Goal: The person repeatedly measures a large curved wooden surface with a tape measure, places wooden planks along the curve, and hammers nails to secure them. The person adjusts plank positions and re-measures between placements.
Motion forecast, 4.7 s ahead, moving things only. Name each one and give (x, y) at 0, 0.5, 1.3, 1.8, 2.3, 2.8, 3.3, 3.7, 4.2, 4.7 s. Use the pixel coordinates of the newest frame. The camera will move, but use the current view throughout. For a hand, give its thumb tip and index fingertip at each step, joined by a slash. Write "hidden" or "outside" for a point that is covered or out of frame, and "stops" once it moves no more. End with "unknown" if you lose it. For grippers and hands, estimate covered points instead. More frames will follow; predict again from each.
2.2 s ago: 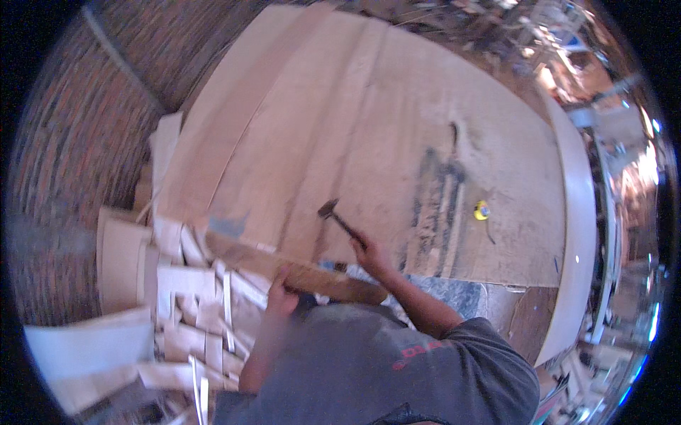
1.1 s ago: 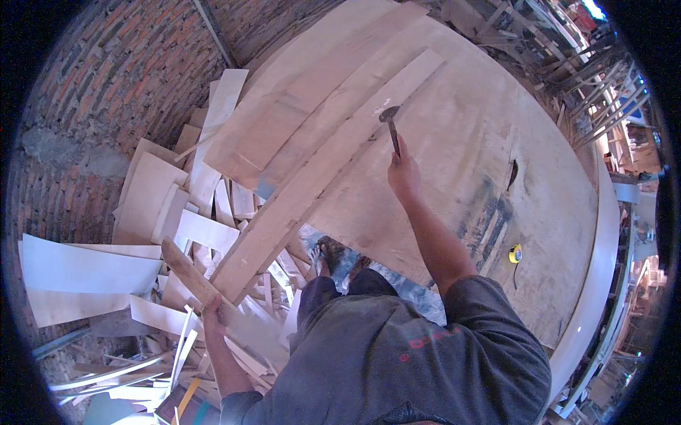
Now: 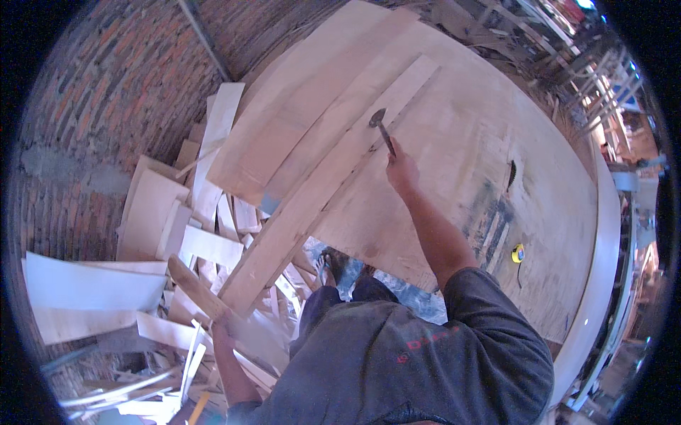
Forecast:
dark-handled hammer: (386, 138) (442, 239) (520, 291) (513, 301) stops
yellow tape measure: (518, 254) (518, 254) (518, 254) (506, 250) (469, 323) (425, 327) stops
T-shaped wooden guide fence: (325, 172) (345, 118) (435, 87) (476, 126) (470, 158) (446, 159) (442, 161) (435, 159) stops
left hand: (224, 313)/(225, 309) (198, 259)/(188, 255) (325, 224)/(274, 196) (409, 277)/(416, 261) (411, 275)/(427, 263) (378, 290)/(391, 279) (292, 235)/(276, 241) (306, 219)/(298, 221) (307, 220)/(301, 223) (311, 236)/(301, 233)
right hand: (392, 155)/(393, 137) (444, 262)/(450, 252) (513, 287)/(521, 286) (493, 249)/(499, 240) (481, 308)/(467, 304) (429, 304)/(424, 307) stops

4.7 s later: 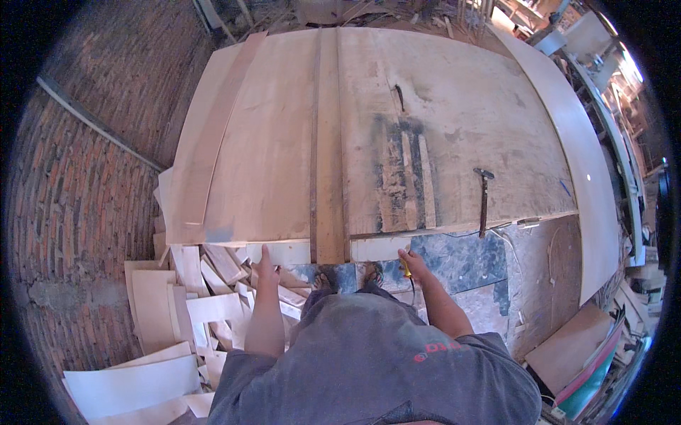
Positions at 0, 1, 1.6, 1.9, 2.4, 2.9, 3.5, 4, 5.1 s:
yellow tape measure: (406, 270) (371, 271) (363, 222) (367, 210) (434, 187) (477, 164) (476, 137) (462, 124) (460, 122)
T-shaped wooden guide fence: (329, 133) (298, 124) (282, 118) (284, 118) (284, 118) (284, 118) (279, 133) (278, 125) (284, 122)
left hand: (264, 246)/(261, 250) (234, 245)/(227, 260) (269, 229)/(265, 230) (361, 210)/(361, 210) (306, 192)/(305, 191) (253, 210)/(241, 219) (299, 243)/(290, 267) (293, 252)/(297, 258) (291, 251)/(295, 258)
right hand: (399, 250)/(398, 254) (357, 252)/(363, 262) (352, 227)/(351, 221) (361, 216)/(355, 191) (430, 192)/(426, 186) (472, 168)/(472, 166) (471, 139)/(474, 137) (457, 125)/(459, 124) (455, 121)/(458, 120)

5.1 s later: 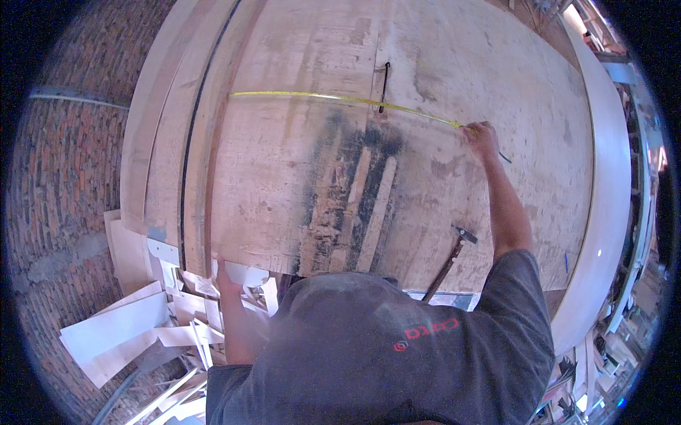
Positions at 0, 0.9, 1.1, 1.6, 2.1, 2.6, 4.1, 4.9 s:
yellow tape measure: (470, 131) (471, 132) (470, 131) (469, 131) (468, 131) (451, 125) (436, 119) (436, 118)
T-shaped wooden guide fence: (209, 112) (208, 111) (208, 113) (207, 112) (206, 110) (194, 112) (186, 114) (184, 115)
left hand: (218, 256)/(228, 254) (213, 257)/(224, 253) (213, 259)/(223, 253) (214, 259)/(224, 254) (210, 257)/(219, 253) (195, 252)/(203, 249) (194, 252)/(199, 250) (192, 251)/(196, 249)
right hand: (464, 128)/(469, 127) (463, 129)/(468, 127) (462, 129)/(468, 127) (463, 129)/(468, 127) (458, 129)/(463, 127) (441, 122)/(447, 121) (428, 116)/(434, 115) (425, 115)/(432, 114)

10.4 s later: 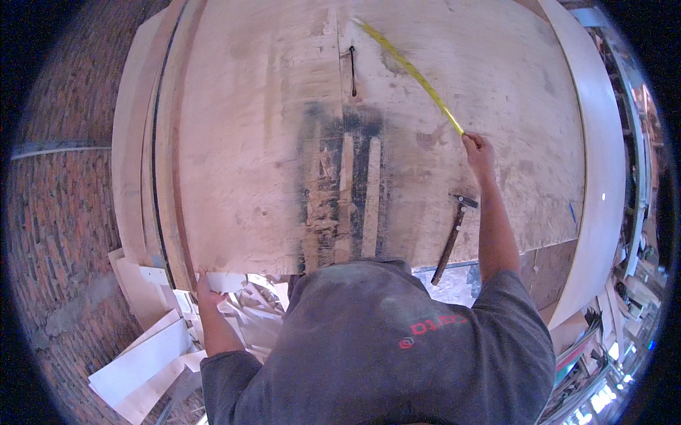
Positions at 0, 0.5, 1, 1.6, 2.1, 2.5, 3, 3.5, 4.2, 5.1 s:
dark-handled hammer: (453, 236) (453, 236) (455, 229) (407, 234) (211, 264) (153, 263) (156, 257) (145, 261) (153, 229) (166, 80)
yellow tape measure: (471, 141) (488, 167) (493, 189) stops
T-shaped wooden guide fence: (167, 132) (157, 165) (177, 159) (166, 124) stops
left hand: (198, 268)/(212, 272) (205, 275)/(214, 273) (210, 266)/(220, 272) (190, 250)/(155, 241) (196, 241)/(162, 241) stops
right hand: (463, 137)/(465, 135) (473, 159)/(490, 150) (471, 209)/(479, 204) (444, 195)/(445, 199) (300, 224)/(309, 216) (209, 237)/(209, 223) (208, 238)/(200, 226) (196, 240)/(185, 229) (193, 221)/(193, 205) (191, 88)/(187, 72)

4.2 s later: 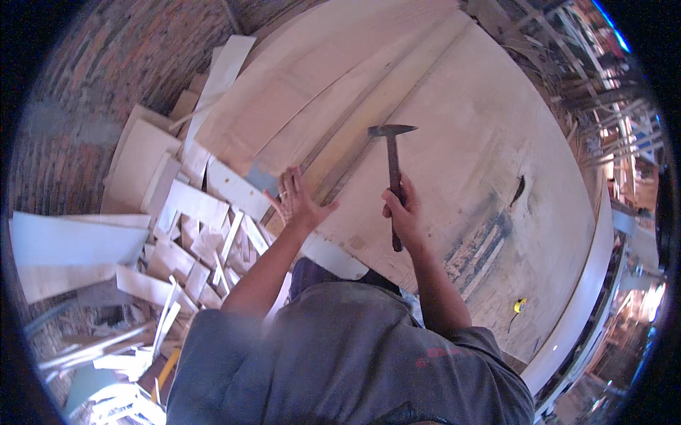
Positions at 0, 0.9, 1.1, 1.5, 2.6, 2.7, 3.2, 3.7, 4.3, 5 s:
dark-handled hammer: (395, 175) (439, 66) (449, 63) (438, 65) (408, 58) stops
yellow tape measure: (519, 305) (519, 305) (519, 305) (519, 305) (519, 305) (519, 305) (511, 297) (467, 276) (517, 287) (532, 238)
left hand: (335, 201)/(294, 166) (390, 147)/(357, 101) (390, 147)/(357, 101) (392, 147)/(359, 102) (379, 127)/(362, 90) (380, 133)/(378, 101) (459, 243)/(460, 227) (460, 272)/(457, 267) (406, 177)/(404, 178) (402, 244)/(383, 192)
right hand: (386, 193)/(389, 177) (435, 85)/(442, 72) (441, 83)/(451, 70) (435, 86)/(440, 71) (503, 295)/(516, 295) (508, 311)/(521, 312) (506, 293)/(514, 292) (465, 278)/(473, 260) (502, 283)/(503, 277) (528, 235)/(529, 233)

